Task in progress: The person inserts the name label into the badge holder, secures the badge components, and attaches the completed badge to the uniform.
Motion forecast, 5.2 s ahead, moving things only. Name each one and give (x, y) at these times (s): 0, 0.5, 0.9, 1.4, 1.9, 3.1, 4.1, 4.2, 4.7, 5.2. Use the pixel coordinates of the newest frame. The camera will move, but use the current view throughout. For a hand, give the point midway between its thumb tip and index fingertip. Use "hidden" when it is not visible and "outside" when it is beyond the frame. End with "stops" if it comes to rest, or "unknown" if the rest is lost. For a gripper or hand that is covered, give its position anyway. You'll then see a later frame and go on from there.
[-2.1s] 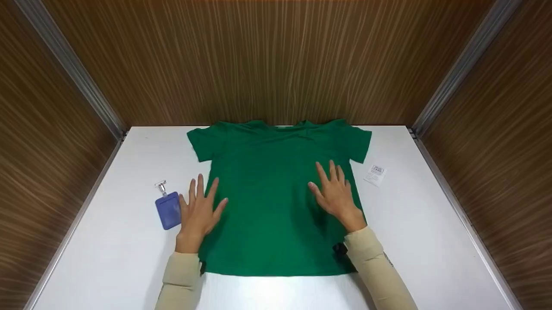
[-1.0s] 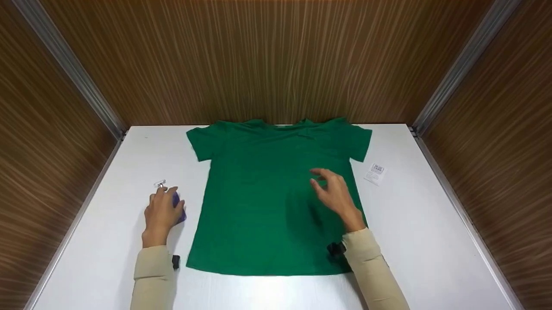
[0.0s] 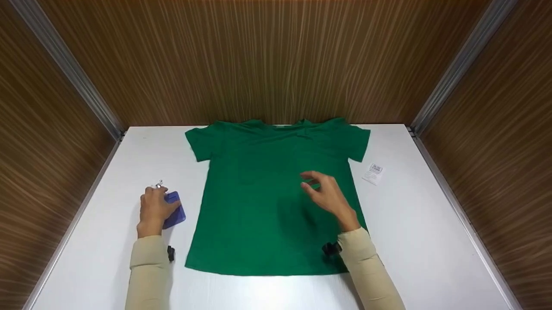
blue badge holder: (171, 210) (172, 211) (168, 210) (172, 206) (194, 199) (254, 190) (264, 191) stops
metal badge clip with clear strap: (160, 186) (166, 186) (168, 185) (177, 179) (205, 174) (274, 181) (286, 186) (286, 187) stops
left hand: (178, 193) (176, 196) (174, 193) (177, 188) (202, 182) (263, 184) (272, 187) stops
right hand: (305, 178) (305, 178) (306, 178) (305, 177) (302, 177) (305, 175) (299, 177) (296, 178) (291, 189) (293, 190)

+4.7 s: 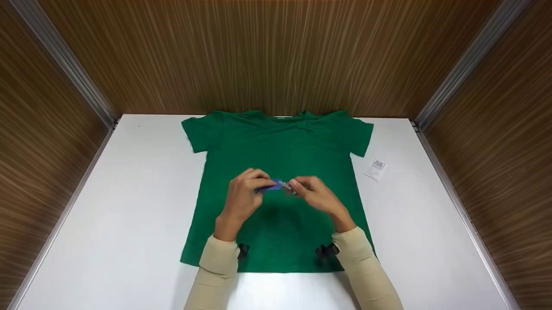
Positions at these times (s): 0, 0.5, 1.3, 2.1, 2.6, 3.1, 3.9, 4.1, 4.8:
left hand: (275, 181) (274, 181) (282, 184) (287, 183) stops

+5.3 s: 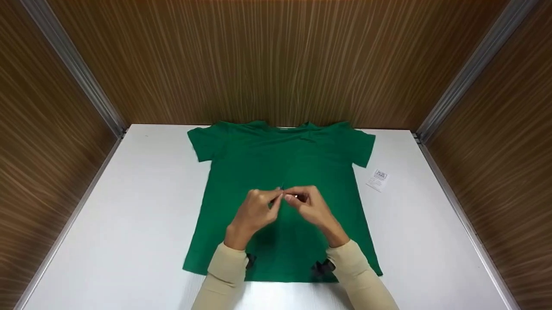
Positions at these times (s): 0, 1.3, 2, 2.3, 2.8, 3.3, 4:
blue badge holder: (273, 201) (280, 204) (281, 201) (281, 199) (283, 199) (286, 197) (282, 199)
right hand: (286, 193) (289, 191) (293, 189) (294, 189) (295, 188) (299, 186) (296, 189)

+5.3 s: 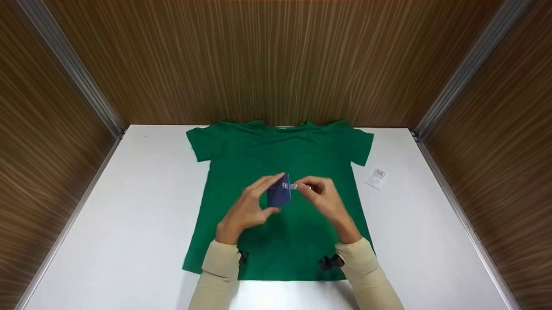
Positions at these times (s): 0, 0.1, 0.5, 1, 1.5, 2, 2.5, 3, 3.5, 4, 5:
metal badge clip with clear strap: (297, 186) (297, 186) (299, 184) (300, 185) (300, 185) (301, 186) (304, 184) (311, 182) (320, 173) (321, 168) (321, 169)
right hand: (300, 184) (301, 184) (303, 182) (304, 182) (305, 183) (306, 183) (309, 182) (317, 180) (326, 171) (327, 165) (326, 166)

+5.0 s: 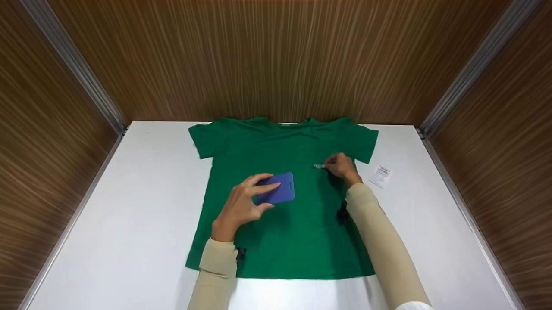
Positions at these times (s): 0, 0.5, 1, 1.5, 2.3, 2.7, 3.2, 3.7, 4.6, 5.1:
left hand: (282, 191) (282, 192) (282, 192) (283, 192) (284, 193) (284, 193) (283, 193) (285, 193) (290, 195) (292, 197)
right hand: (330, 163) (330, 163) (331, 164) (331, 163) (325, 171) (325, 174) (320, 178) (316, 182) (308, 181) (304, 183)

